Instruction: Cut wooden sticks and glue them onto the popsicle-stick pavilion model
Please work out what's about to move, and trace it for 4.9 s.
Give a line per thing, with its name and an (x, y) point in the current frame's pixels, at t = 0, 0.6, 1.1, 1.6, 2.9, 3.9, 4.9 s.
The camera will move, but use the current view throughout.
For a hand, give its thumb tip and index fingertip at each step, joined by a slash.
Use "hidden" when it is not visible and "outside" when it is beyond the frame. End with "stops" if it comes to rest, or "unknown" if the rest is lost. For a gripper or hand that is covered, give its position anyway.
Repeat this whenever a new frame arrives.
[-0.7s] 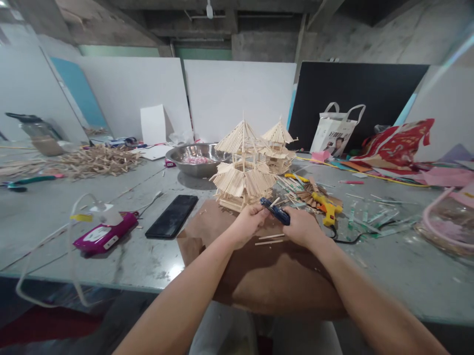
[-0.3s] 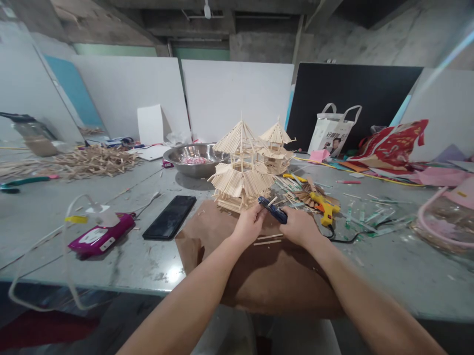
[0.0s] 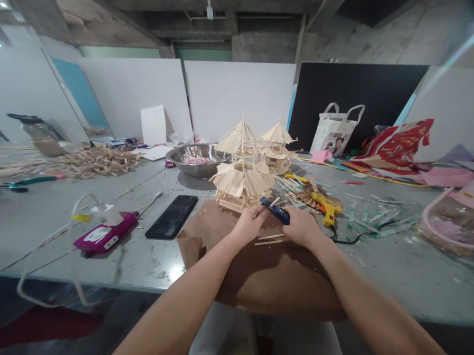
thin wooden stick: (272, 204) (272, 204) (274, 204) (271, 202) (270, 218) (269, 215) (274, 212)
left hand: (272, 210)/(274, 217) (272, 210)/(272, 220) (272, 210)/(271, 221) (270, 207)/(270, 218) (269, 220)/(264, 226) (267, 218)/(262, 224) (275, 216)/(276, 221)
right hand: (285, 224)/(281, 217) (284, 224)/(283, 220) (286, 224)/(279, 215) (285, 221)/(286, 209) (275, 217)/(277, 221) (276, 211)/(274, 218) (277, 210)/(275, 209)

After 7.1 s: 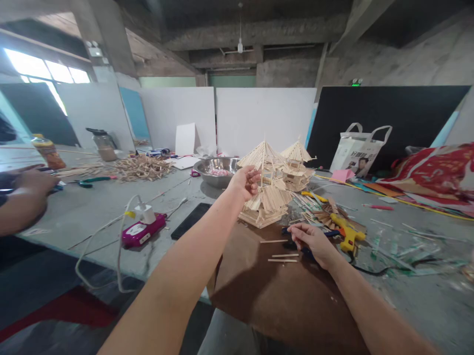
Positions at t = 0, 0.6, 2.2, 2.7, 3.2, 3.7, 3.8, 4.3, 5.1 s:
yellow hot glue gun: (349, 232) (349, 232) hidden (330, 208) (322, 214) (320, 214) stops
thin wooden stick: (259, 173) (260, 172) (281, 212) (279, 211) (277, 209) stops
left hand: (256, 168)/(260, 172) (255, 168)/(260, 172) (279, 216)/(280, 218) (278, 216)/(279, 217) (276, 214)/(277, 215) stops

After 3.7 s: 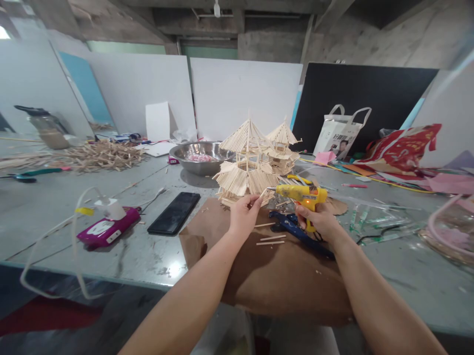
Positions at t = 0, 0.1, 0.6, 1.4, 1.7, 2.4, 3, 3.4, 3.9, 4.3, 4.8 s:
yellow hot glue gun: (306, 197) (306, 197) (305, 197) (305, 199) (302, 200) (300, 202) (300, 202) (317, 195) (316, 194) stops
thin wooden stick: (263, 194) (263, 193) (261, 193) (262, 194) (262, 194) (262, 194) (262, 193) (250, 181) (240, 157) (243, 152) (244, 151)
left hand: (262, 200)/(263, 201) (261, 199)/(263, 200) (260, 198)/(260, 199) (260, 199)/(261, 201) (261, 199)/(261, 201) (261, 199)/(261, 201) (261, 199)/(261, 201) (251, 185)/(253, 192) (243, 156)/(242, 163) (243, 154)/(244, 161) (242, 154)/(244, 159)
right hand: (296, 207)/(298, 213) (296, 207)/(298, 213) (296, 207)/(298, 213) (292, 208)/(294, 211) (290, 211)/(293, 215) (289, 214)/(293, 218) (289, 214)/(294, 218) (307, 202)/(303, 206) stops

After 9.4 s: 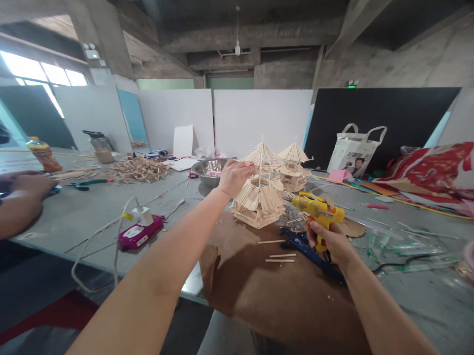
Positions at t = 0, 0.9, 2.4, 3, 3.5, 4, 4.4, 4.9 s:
yellow hot glue gun: (321, 212) (321, 212) (327, 211) (359, 208) (438, 210) (446, 212) (454, 214) (436, 210)
left hand: (255, 170)/(257, 170) (255, 172)/(256, 170) (251, 175)/(252, 171) (281, 238)/(278, 240) (276, 242)/(274, 244) (282, 238)/(279, 239) (335, 242)/(336, 245) (348, 245)/(343, 248)
right hand: (311, 223)/(309, 225) (311, 222)/(309, 225) (316, 217)/(313, 222) (348, 204)/(348, 210) (406, 208)/(410, 206) unknown

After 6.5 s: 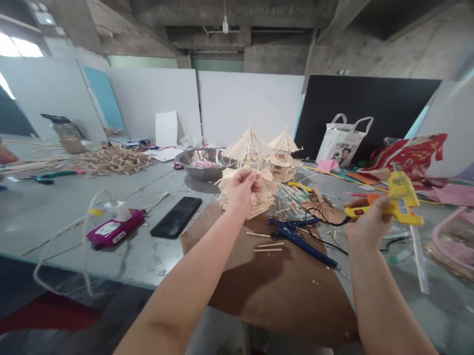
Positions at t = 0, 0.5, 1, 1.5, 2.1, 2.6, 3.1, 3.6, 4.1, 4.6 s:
yellow hot glue gun: (396, 199) (397, 197) (366, 199) (353, 199) (358, 190) (357, 191) (308, 199) (312, 198) (308, 198) (307, 201)
thin wooden stick: (258, 169) (249, 173) (281, 211) (276, 211) hidden hidden (284, 211) (282, 210) (285, 212) (286, 213)
left hand: (257, 173)/(256, 175) (256, 177)/(254, 181) (285, 218)/(279, 225) (275, 217)/(278, 215) (336, 229)/(332, 218) unknown
right hand: (389, 197)/(373, 197) (389, 196)/(373, 197) (364, 193)/(356, 198) (353, 195)/(346, 201) (366, 190)/(350, 193) (357, 191)/(348, 194) (293, 210)/(294, 208) (295, 207)/(300, 208) (292, 208)/(297, 209) (290, 209)/(295, 210)

